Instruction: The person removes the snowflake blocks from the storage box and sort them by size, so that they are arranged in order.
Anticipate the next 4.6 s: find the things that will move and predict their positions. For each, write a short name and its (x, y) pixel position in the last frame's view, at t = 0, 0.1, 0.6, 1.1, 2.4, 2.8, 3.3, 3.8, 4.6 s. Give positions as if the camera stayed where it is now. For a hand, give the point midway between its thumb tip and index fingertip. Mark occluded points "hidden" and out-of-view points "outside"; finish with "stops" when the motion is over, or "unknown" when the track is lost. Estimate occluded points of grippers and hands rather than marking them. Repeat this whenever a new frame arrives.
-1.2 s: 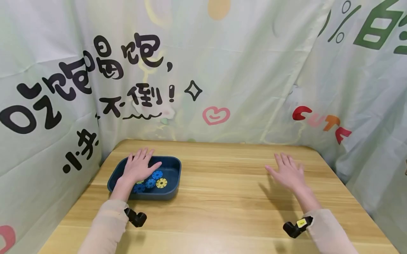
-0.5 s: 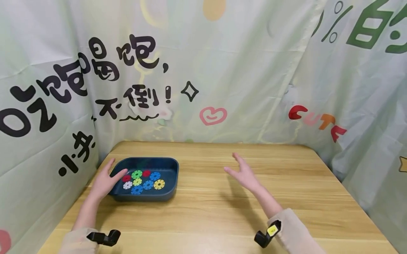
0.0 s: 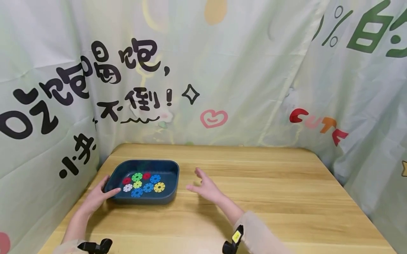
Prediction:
dark blue storage box: (141, 181) (141, 181) (142, 182) (146, 183) (194, 187) (206, 191) (208, 199) (207, 204) (207, 204)
blue snowflake block: (155, 179) (155, 179) (156, 180) (159, 181) (201, 185) (211, 188) (213, 194) (212, 199) (211, 198)
yellow snowflake block: (160, 187) (160, 187) (159, 187) (164, 189) (208, 193) (218, 197) (220, 204) (220, 210) (220, 211)
green snowflake block: (137, 177) (137, 177) (137, 177) (141, 179) (183, 181) (191, 185) (192, 191) (190, 196) (191, 196)
blue snowflake block: (137, 193) (137, 193) (137, 193) (141, 195) (186, 198) (196, 203) (198, 211) (197, 217) (196, 217)
left hand: (114, 182) (115, 183) (116, 185) (120, 188) (170, 191) (180, 196) (181, 205) (178, 210) (177, 207)
right hand: (194, 177) (189, 181) (174, 185) (180, 186) (231, 192) (243, 196) (247, 203) (247, 208) (229, 182)

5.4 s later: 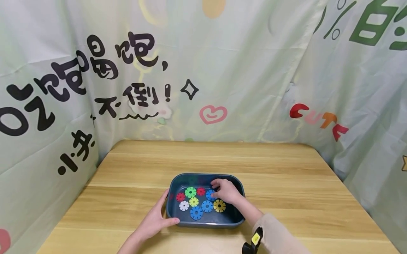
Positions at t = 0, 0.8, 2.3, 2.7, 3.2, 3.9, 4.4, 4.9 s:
blue snowflake block: (211, 195) (211, 195) (259, 183) (260, 195) (259, 198) stops
right hand: (213, 192) (213, 198) (263, 180) (264, 193) (265, 197) (267, 195) (259, 179) (231, 180)

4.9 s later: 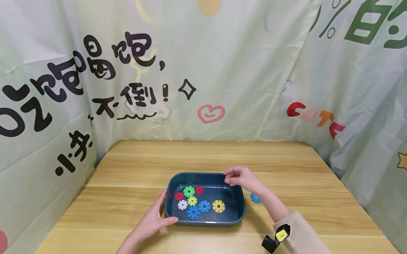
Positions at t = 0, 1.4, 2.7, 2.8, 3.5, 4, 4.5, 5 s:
yellow snowflake block: (219, 206) (218, 206) (218, 197) (221, 196) (258, 185) (269, 192) (269, 197) (269, 197)
right hand: (229, 179) (218, 207) (220, 197) (223, 194) (261, 183) (273, 191) (275, 197) (275, 196)

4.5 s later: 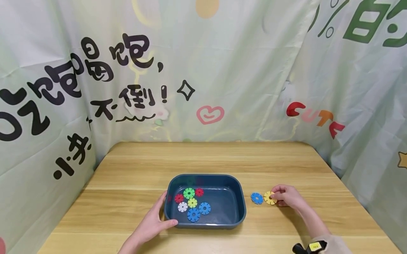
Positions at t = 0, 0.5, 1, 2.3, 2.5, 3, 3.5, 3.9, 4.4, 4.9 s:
right hand: (275, 197) (275, 197) (276, 197) (237, 173) (223, 174) (197, 184) (190, 188) (189, 193) stops

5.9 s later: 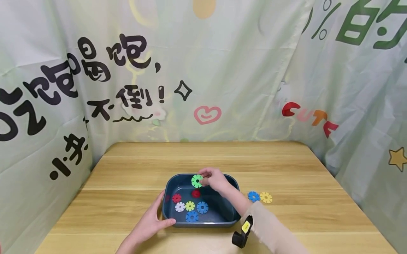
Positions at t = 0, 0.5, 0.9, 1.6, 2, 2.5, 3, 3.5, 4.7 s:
green snowflake block: (197, 181) (218, 172) (242, 173) (274, 185) (277, 193) stops
right hand: (201, 179) (223, 171) (248, 171) (279, 184) (284, 192) (285, 195) (285, 195) (285, 190) (222, 174)

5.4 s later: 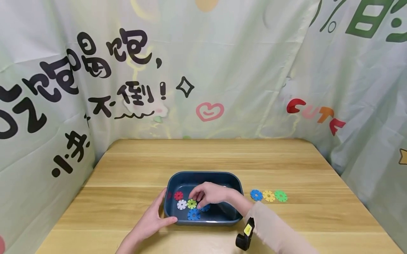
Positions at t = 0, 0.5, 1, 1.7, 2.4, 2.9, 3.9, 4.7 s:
blue snowflake block: (194, 214) (193, 214) (193, 215) (196, 213) (200, 202) (214, 186) (280, 184) (295, 194)
right hand: (196, 205) (195, 214) (196, 215) (199, 215) (204, 200) (219, 184) (287, 186) (303, 195)

